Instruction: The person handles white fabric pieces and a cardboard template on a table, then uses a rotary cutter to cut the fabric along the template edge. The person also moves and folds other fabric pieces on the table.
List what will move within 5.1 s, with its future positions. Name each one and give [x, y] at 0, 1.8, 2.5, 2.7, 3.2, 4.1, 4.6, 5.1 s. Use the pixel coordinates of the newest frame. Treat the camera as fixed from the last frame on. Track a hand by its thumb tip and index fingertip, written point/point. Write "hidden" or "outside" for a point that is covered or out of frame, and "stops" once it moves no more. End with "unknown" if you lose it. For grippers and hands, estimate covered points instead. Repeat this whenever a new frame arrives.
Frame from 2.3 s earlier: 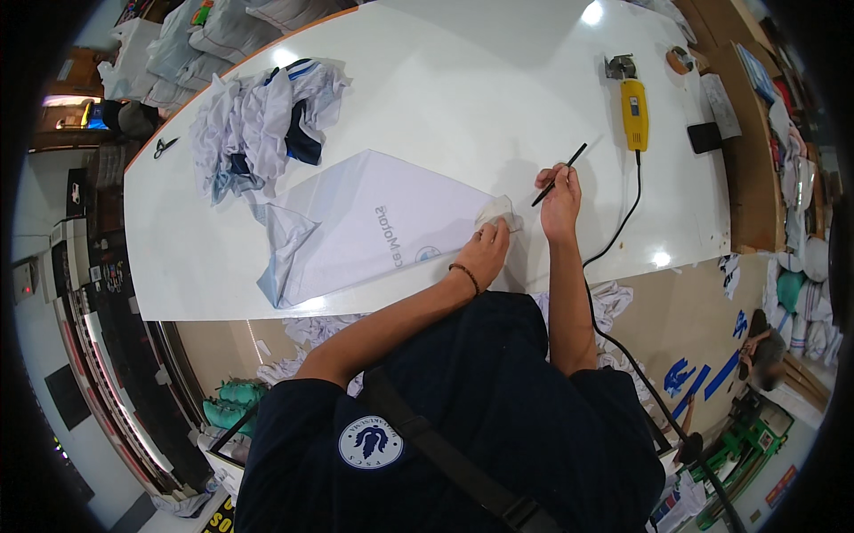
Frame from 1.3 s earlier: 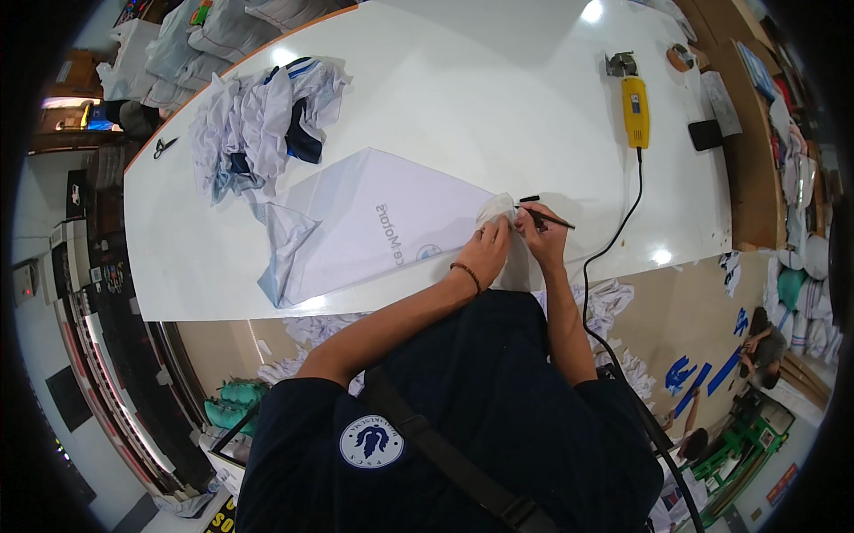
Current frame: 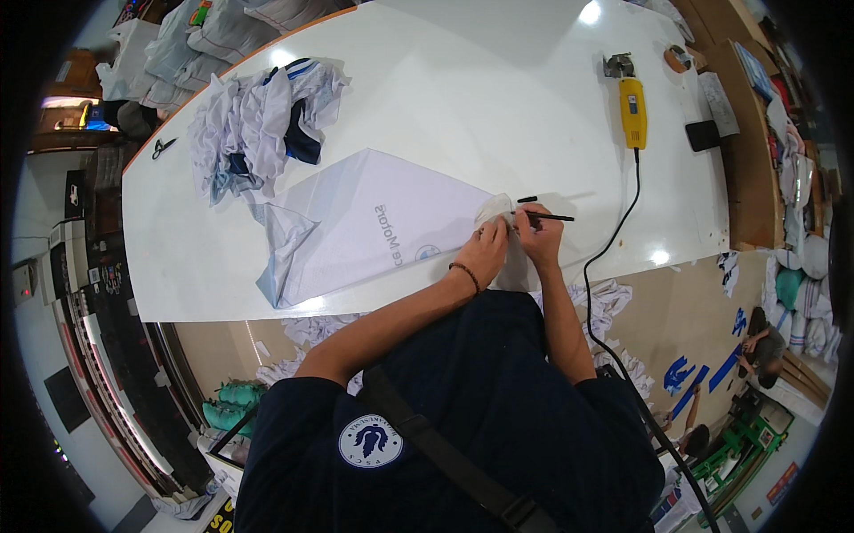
black pen: [546, 216] [486, 225] [480, 218] [486, 208] [526, 196] [492, 212] [481, 219] [522, 187]
left hand: [493, 252]/[499, 226] [507, 267]/[509, 251] [505, 262]/[508, 247] [505, 258]/[506, 240] [503, 252]/[503, 223] [503, 262]/[506, 242] [503, 264]/[507, 245] [503, 252]/[503, 223]
right hand: [521, 211]/[523, 211] [479, 242]/[481, 238] [477, 232]/[479, 229] [477, 220]/[479, 216] [511, 200]/[513, 197] [485, 227]/[487, 223] [479, 237]/[481, 232] [512, 191]/[513, 190]

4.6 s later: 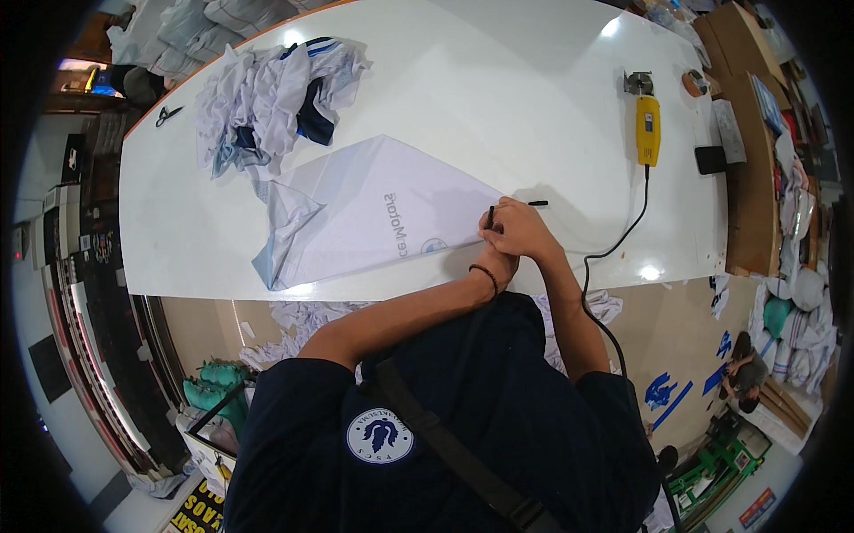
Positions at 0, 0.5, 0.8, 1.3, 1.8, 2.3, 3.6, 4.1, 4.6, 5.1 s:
black pen: [490, 217] [534, 190] [528, 196] [507, 199] [581, 139] [565, 149] [555, 147] [417, 74] [405, 77] [405, 77]
small cardboard template: [503, 214] [503, 214] [503, 214] [500, 217] [558, 147] [556, 152] [542, 147] [411, 79] stops
yellow electric rotary cutter: [646, 120] [646, 120] [646, 120] [646, 120] [646, 120] [648, 116] [646, 113] [646, 114] [636, 146] [621, 213]
left hand: [505, 264]/[510, 246] [507, 253]/[510, 224] [503, 259]/[507, 231] [406, 222]/[417, 208] [437, 216]/[443, 204] [538, 212]/[540, 198] [546, 156]/[542, 130] [422, 85]/[401, 73] [406, 118]/[394, 102] [310, 178]/[299, 173]
right hand: [486, 235]/[489, 231] [523, 193]/[524, 192] [535, 206]/[531, 196] [509, 220]/[517, 198] [568, 149]/[576, 142] [626, 153]/[642, 151] [636, 134]/[659, 136] [637, 134]/[658, 134] [621, 160]/[637, 165] [604, 226]/[618, 224]

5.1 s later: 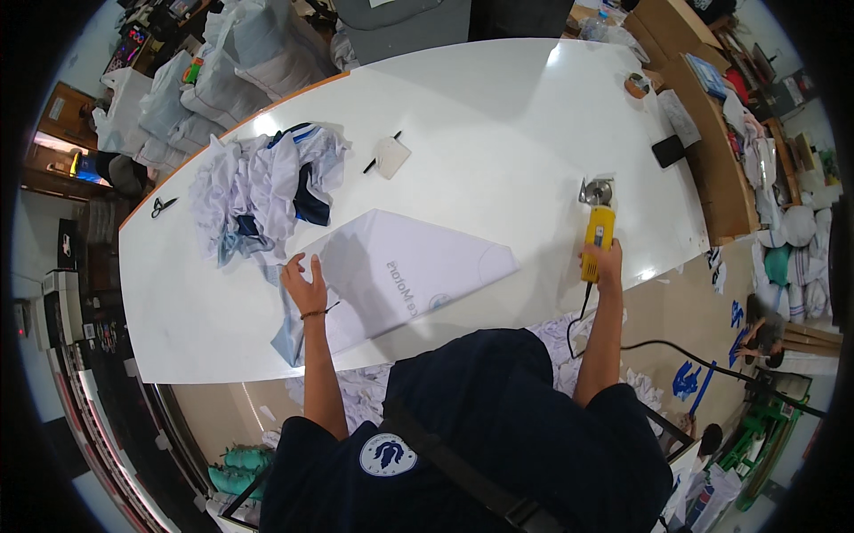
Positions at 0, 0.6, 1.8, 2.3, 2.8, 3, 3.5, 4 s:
yellow electric rotary cutter: [598, 229] [533, 346] [505, 318] [505, 313] [506, 310] stops
left hand: [315, 259]/[303, 255] [270, 291]/[265, 292] [287, 291]/[266, 292] stops
right hand: [586, 245]/[598, 240] [520, 360]/[536, 341] [505, 339]/[529, 324] [507, 335]/[530, 320] [507, 333]/[529, 318] [506, 333]/[528, 317] [504, 327]/[526, 315] [498, 323]/[520, 312]

